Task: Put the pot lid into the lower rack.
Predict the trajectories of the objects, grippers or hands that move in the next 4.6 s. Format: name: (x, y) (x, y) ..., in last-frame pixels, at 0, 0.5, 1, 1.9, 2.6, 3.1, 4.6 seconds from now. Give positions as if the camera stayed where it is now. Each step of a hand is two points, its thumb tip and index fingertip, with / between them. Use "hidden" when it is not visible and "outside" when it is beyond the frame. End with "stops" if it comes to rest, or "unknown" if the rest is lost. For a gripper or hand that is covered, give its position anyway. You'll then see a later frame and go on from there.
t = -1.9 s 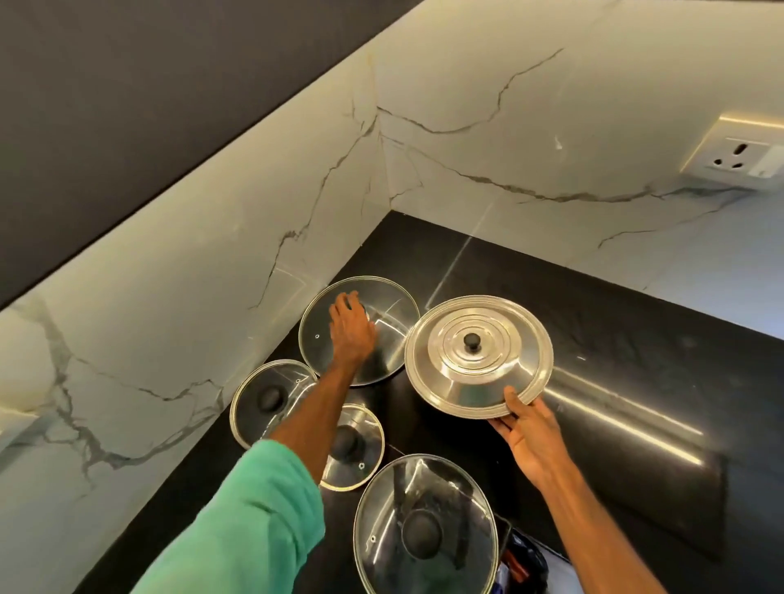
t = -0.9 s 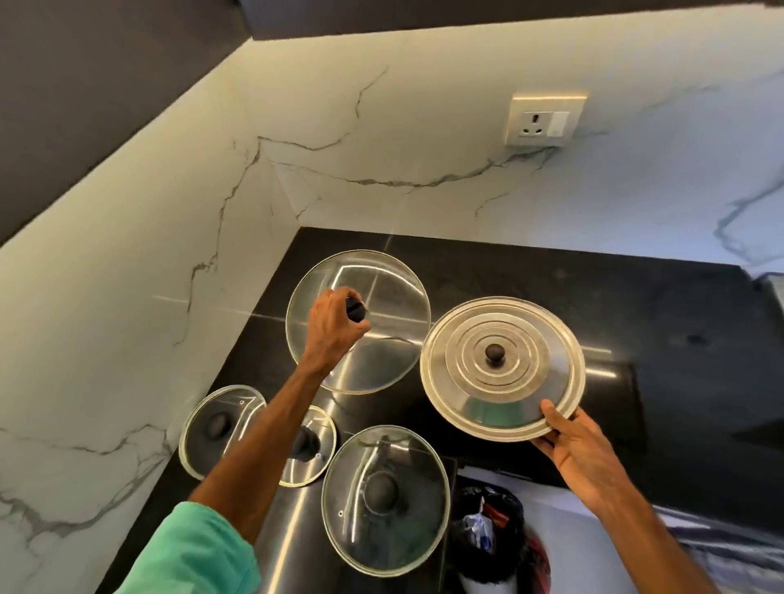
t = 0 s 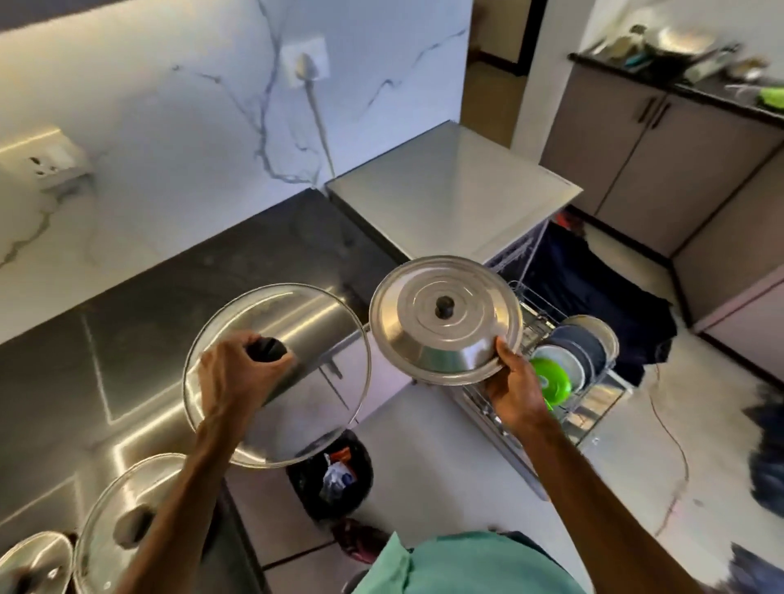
steel pot lid with black knob: (446, 318) (636, 394) (649, 356) (592, 277) (565, 300) (544, 292) (551, 283)
large glass lid with black knob: (277, 374) (527, 422) (569, 351) (545, 291) (527, 311) (518, 311) (517, 309)
left hand: (287, 352)/(271, 354) (506, 396)/(481, 400) (545, 342)/(522, 351) (526, 312)/(522, 317) (511, 327)/(515, 326) (505, 325)/(507, 324) (505, 323)/(502, 324)
right hand: (496, 343)/(483, 339) (665, 407)/(660, 392) (672, 368)/(668, 359) (607, 287)/(605, 286) (581, 305)/(581, 294) (551, 309)/(545, 298) (559, 276)/(565, 271)

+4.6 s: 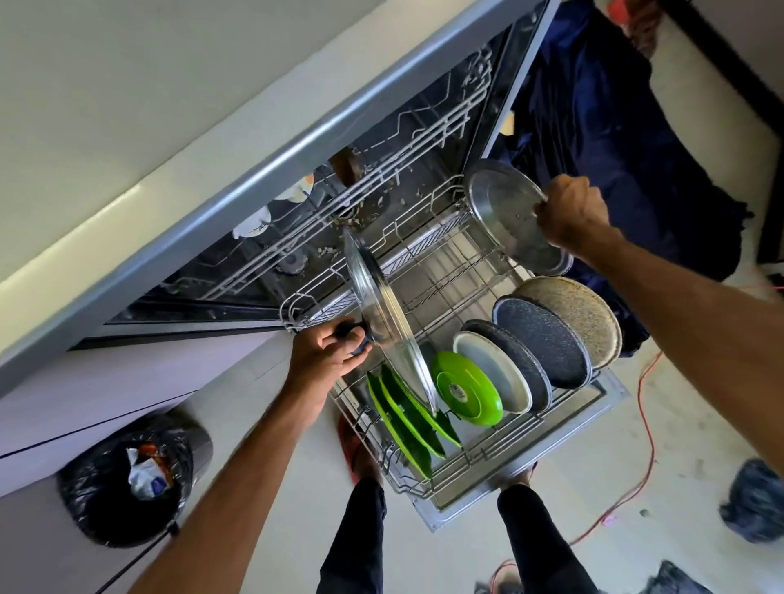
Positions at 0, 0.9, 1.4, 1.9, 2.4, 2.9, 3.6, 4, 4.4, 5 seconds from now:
steel pot lid with black knob: (516, 218) (483, 226) stops
large glass lid with black knob: (387, 321) (397, 294) (406, 299) (415, 290) (439, 253) (451, 290) (451, 265) (474, 239) (469, 229) (469, 221)
left hand: (363, 338)/(362, 331) (384, 301)/(383, 297) (390, 303)/(386, 300) (397, 296)/(395, 294) (430, 280)/(422, 280) (424, 327)/(432, 263) (441, 243)/(458, 233) (416, 237)/(418, 194) (408, 263)/(416, 242) (413, 276)/(425, 263)
right hand: (538, 203)/(559, 187) (497, 214)/(501, 212) (494, 250)/(518, 228) (493, 226)/(486, 238) (467, 259)/(477, 269) (468, 280)/(479, 270) (501, 269)/(487, 256) (529, 253)/(528, 258) (509, 237)/(513, 237) (505, 223)/(515, 214)

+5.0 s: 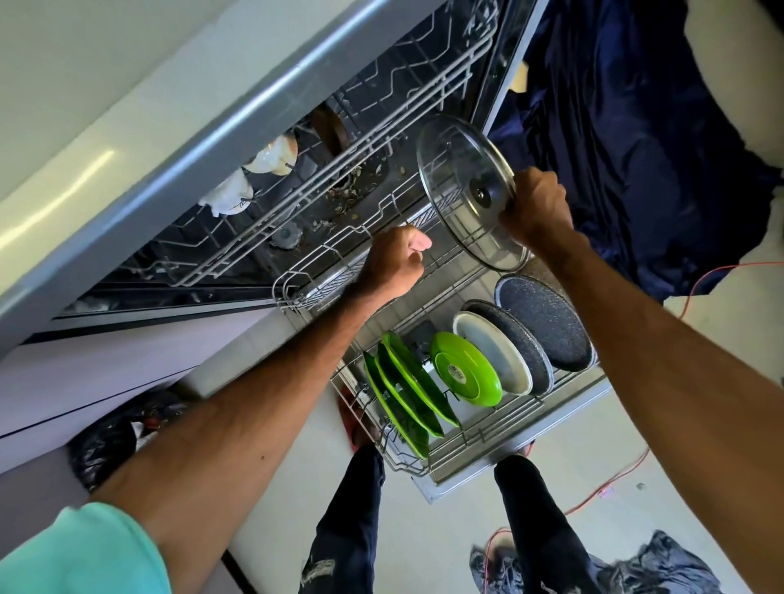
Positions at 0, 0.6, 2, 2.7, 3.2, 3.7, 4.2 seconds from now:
large glass lid with black knob: (472, 194) (480, 199) (461, 219) (463, 221) (461, 231) stops
left hand: (409, 256)/(422, 241) (414, 270)/(426, 260) (422, 290)/(434, 286) (391, 306)/(405, 301) outside outside unknown
right hand: (510, 197)/(522, 187) (509, 202)/(532, 200) (483, 231)/(496, 224) (487, 285)/(513, 265) outside outside unknown

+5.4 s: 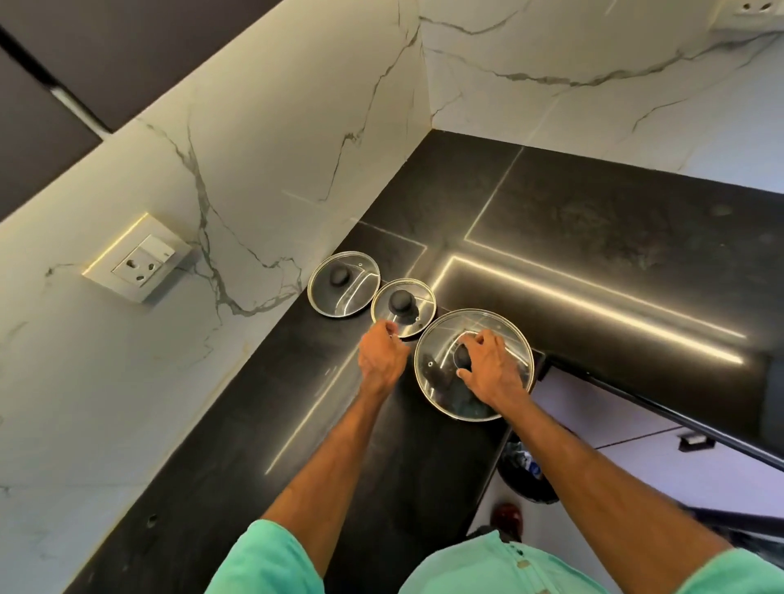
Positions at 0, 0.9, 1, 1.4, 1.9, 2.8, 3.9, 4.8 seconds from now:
medium glass lid with black knob: (473, 364) (530, 379) (556, 386) (745, 492) outside outside outside outside
small glass lid with black knob: (403, 307) (437, 326) (455, 329) (634, 392) outside outside outside outside
left hand: (395, 342)/(398, 331) (435, 318)/(434, 310) (450, 322)/(450, 317) (619, 388)/(627, 394) outside outside outside outside
right hand: (457, 371)/(464, 344) (543, 387)/(553, 359) (575, 397)/(586, 370) outside outside outside outside outside

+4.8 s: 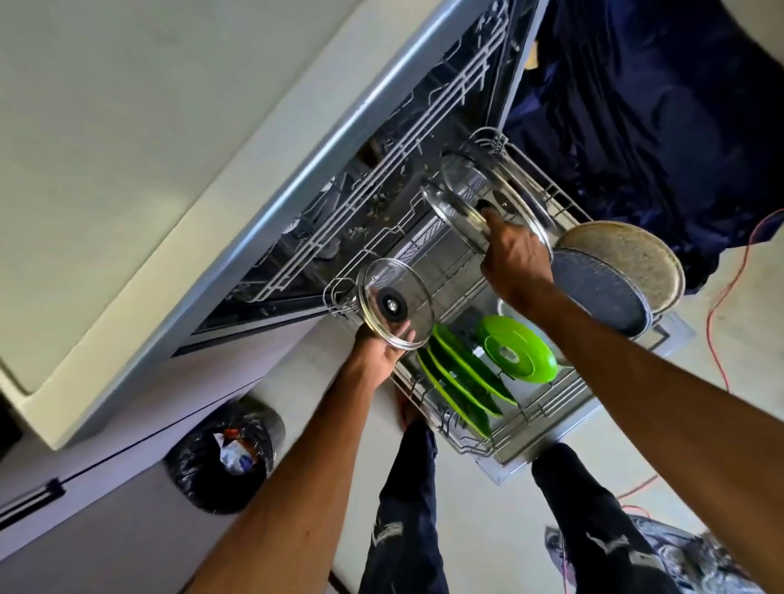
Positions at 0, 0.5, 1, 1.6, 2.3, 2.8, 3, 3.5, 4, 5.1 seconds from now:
medium glass lid with black knob: (458, 220) (460, 219) (462, 222) (461, 221) (455, 212) (447, 217) (433, 234) (431, 257) (431, 260) (442, 261)
small glass lid with black knob: (394, 303) (393, 299) (399, 296) (407, 294) (411, 302) (401, 304) (387, 304) (382, 313) (389, 307) (446, 214)
left hand: (400, 313)/(398, 306) (393, 312)/(395, 306) (398, 315)/(399, 308) (408, 312)/(412, 307) (405, 320)/(411, 315) (403, 321)/(403, 315) (387, 320)/(390, 313) (381, 330)/(384, 324) (378, 312)/(385, 316) (439, 257)/(431, 222)
right hand: (500, 247)/(489, 207) (483, 220)/(485, 209) (486, 227)/(493, 212) (471, 205)/(476, 191) (474, 207)/(476, 192) (480, 215)/(475, 210) (460, 229)/(457, 220) (451, 254)/(445, 238) (437, 268)/(453, 241) (474, 214)/(463, 190)

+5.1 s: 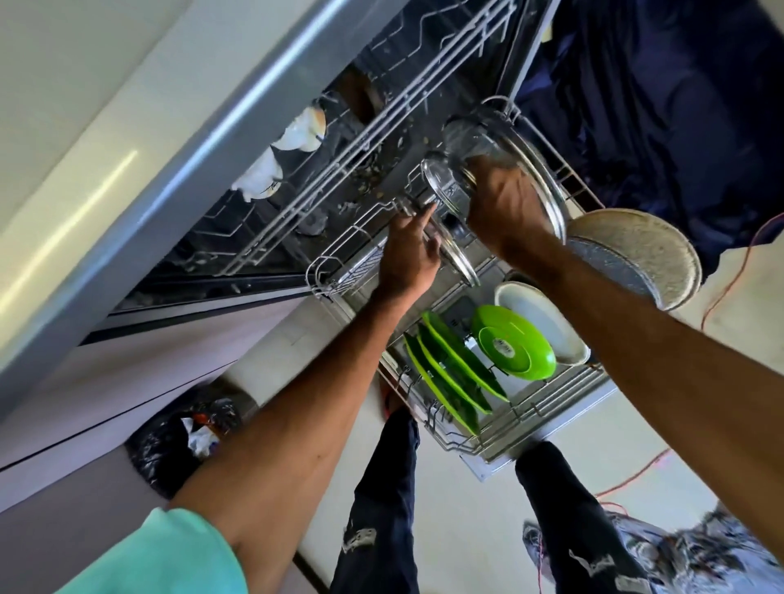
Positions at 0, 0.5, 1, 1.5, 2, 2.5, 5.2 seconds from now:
small glass lid with black knob: (451, 187) (464, 199) (463, 194) (463, 196) (457, 196) (459, 203) (470, 207)
right hand: (483, 189)/(472, 161) (478, 198)/(481, 185) (481, 187)/(482, 182) (481, 175)/(479, 181) (475, 185)/(473, 181) (477, 191)/(477, 193) (477, 250)/(498, 253)

